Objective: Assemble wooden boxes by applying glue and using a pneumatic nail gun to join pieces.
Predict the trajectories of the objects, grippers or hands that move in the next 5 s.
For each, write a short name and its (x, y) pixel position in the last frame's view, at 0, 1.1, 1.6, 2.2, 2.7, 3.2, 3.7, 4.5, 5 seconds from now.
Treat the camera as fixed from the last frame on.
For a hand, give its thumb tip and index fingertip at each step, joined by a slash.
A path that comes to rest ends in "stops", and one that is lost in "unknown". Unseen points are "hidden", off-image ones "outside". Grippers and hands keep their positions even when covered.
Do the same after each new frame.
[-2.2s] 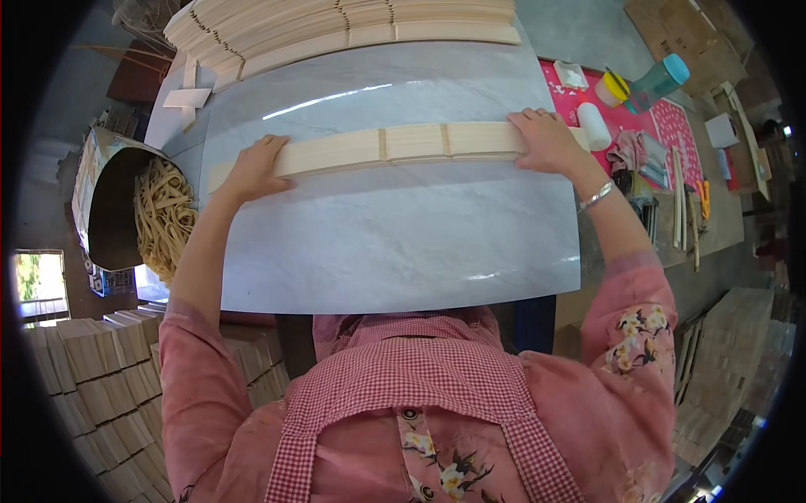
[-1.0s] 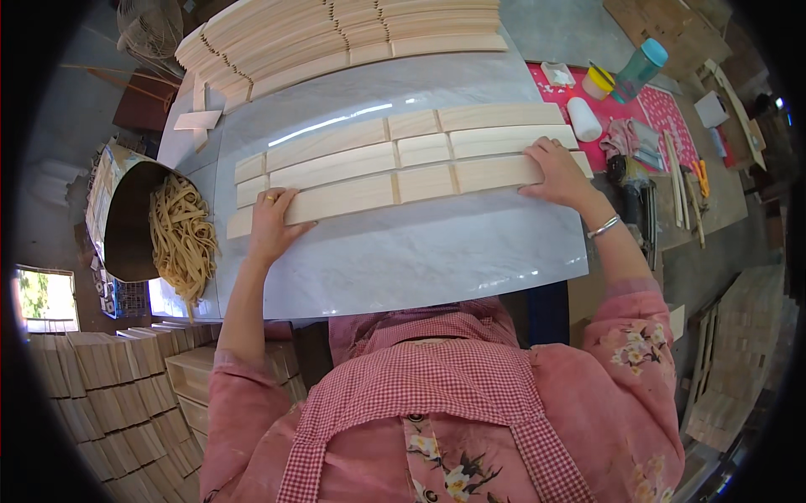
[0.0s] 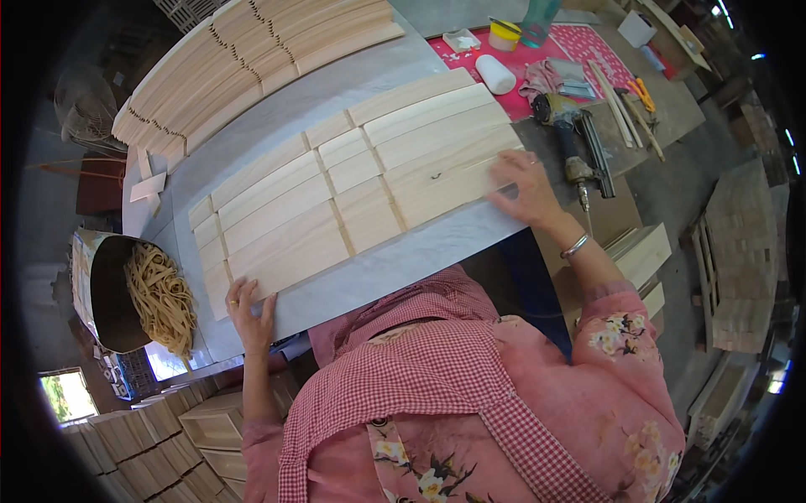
grooved wooden slat: (327, 130) (327, 130) (327, 130) (327, 130) (332, 133) (338, 133) (338, 136) (316, 117) (318, 108)
grooved wooden slat: (341, 148) (341, 148) (341, 148) (340, 144) (332, 124) stops
grooved wooden slat: (354, 172) (354, 172) (353, 168) (342, 146) stops
grooved wooden slat: (363, 201) (363, 202) (347, 175) stops
grooved wooden slat: (375, 228) (360, 198) stops
left hand: (269, 298)/(247, 280) (216, 266)/(203, 266) (211, 253)/(198, 252) (213, 240)/(200, 240) (211, 214)/(198, 215) (213, 217)/(200, 219) (228, 216)/(203, 208) unknown
right hand: (496, 192)/(495, 170) (509, 131)/(512, 128) (506, 114)/(508, 109) (498, 104)/(503, 99) (478, 89)/(485, 83) (476, 89)/(484, 88) (458, 91)/(465, 79) (336, 110)/(340, 104) (354, 116)/(353, 105)

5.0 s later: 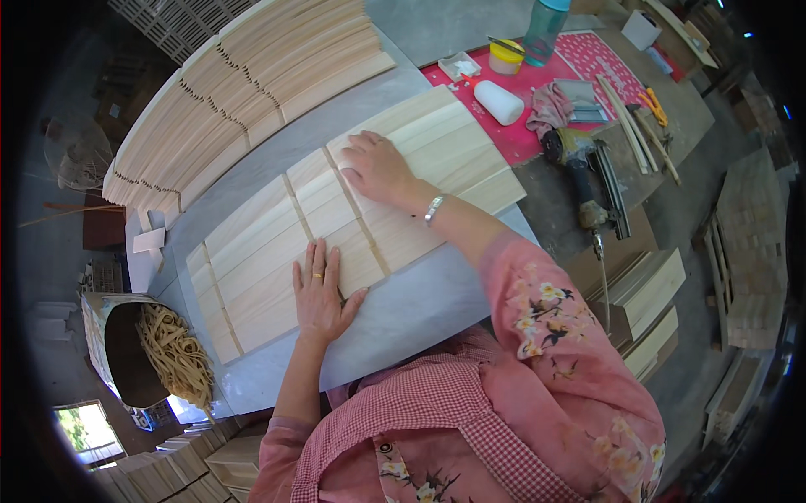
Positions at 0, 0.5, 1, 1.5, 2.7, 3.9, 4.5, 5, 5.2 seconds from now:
white glue bottle with red nozzle: (499, 102) (499, 102) (499, 102) (499, 102) (499, 102) (395, 253) (421, 240) (410, 225) (414, 236)
pink rag: (548, 108) (548, 108) (548, 108) (548, 108) (548, 108) (544, 121) (449, 185) (437, 181) (460, 216)
pneumatic nail gun: (586, 176) (586, 176) (586, 176) (586, 176) (604, 166) (615, 168) stops
right hand: (348, 168)/(346, 155) (508, 162)/(510, 153) (490, 154)/(490, 146) (519, 173)/(520, 162) (588, 180)/(597, 164) (537, 117)/(542, 99) (446, 192)/(447, 171) (442, 189)/(433, 180) (444, 210)/(437, 202)

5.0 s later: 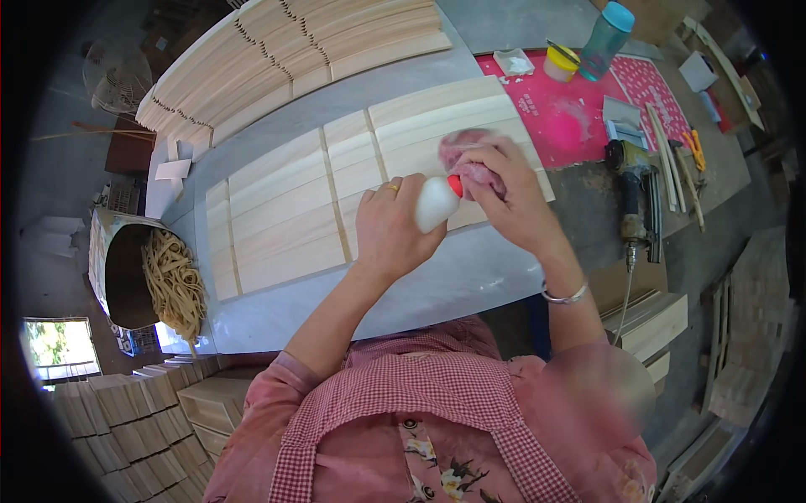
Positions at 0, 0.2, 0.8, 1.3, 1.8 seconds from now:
white glue bottle with red nozzle: (435, 204) (436, 215) (428, 210) (511, 141) (580, 106)
pink rag: (471, 161) (485, 200) (581, 116) (587, 122) (587, 122)
left hand: (432, 221)/(422, 189) (432, 229)/(422, 197) (450, 216)/(442, 193) (474, 201)/(467, 168) (438, 238)/(424, 177)
right hand: (473, 172)/(466, 160) (471, 193)/(466, 184) (569, 117)/(584, 105) (514, 169)/(552, 140) (597, 111)/(612, 101)

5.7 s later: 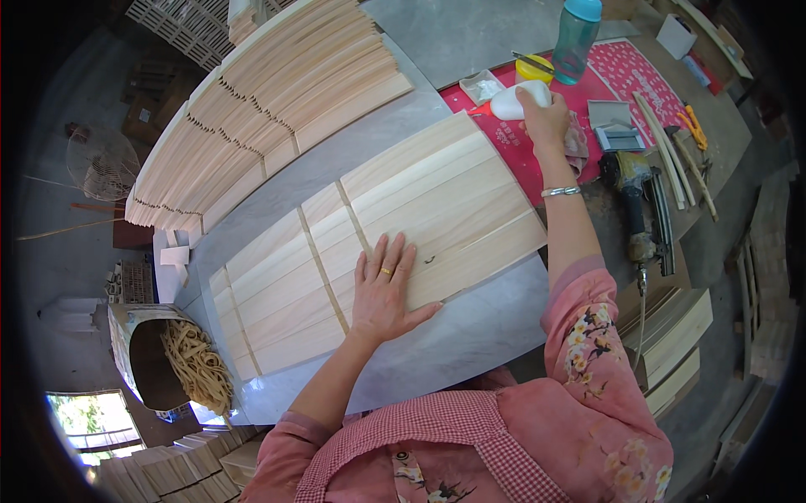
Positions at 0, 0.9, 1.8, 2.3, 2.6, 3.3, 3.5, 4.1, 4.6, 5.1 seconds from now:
white glue bottle with red nozzle: (518, 102) (546, 128) (592, 199) (604, 217) (588, 195) (571, 165) (562, 159) (536, 124) (514, 99) (424, 136)
right hand: (520, 89)/(539, 97) (549, 118)/(564, 120) (596, 191)/(607, 183) (608, 211)/(619, 203) (593, 189)/(605, 184) (574, 158)/(585, 158) (567, 151)/(579, 151) (538, 115)/(559, 115) (514, 87)/(535, 93) (429, 119)/(446, 120)

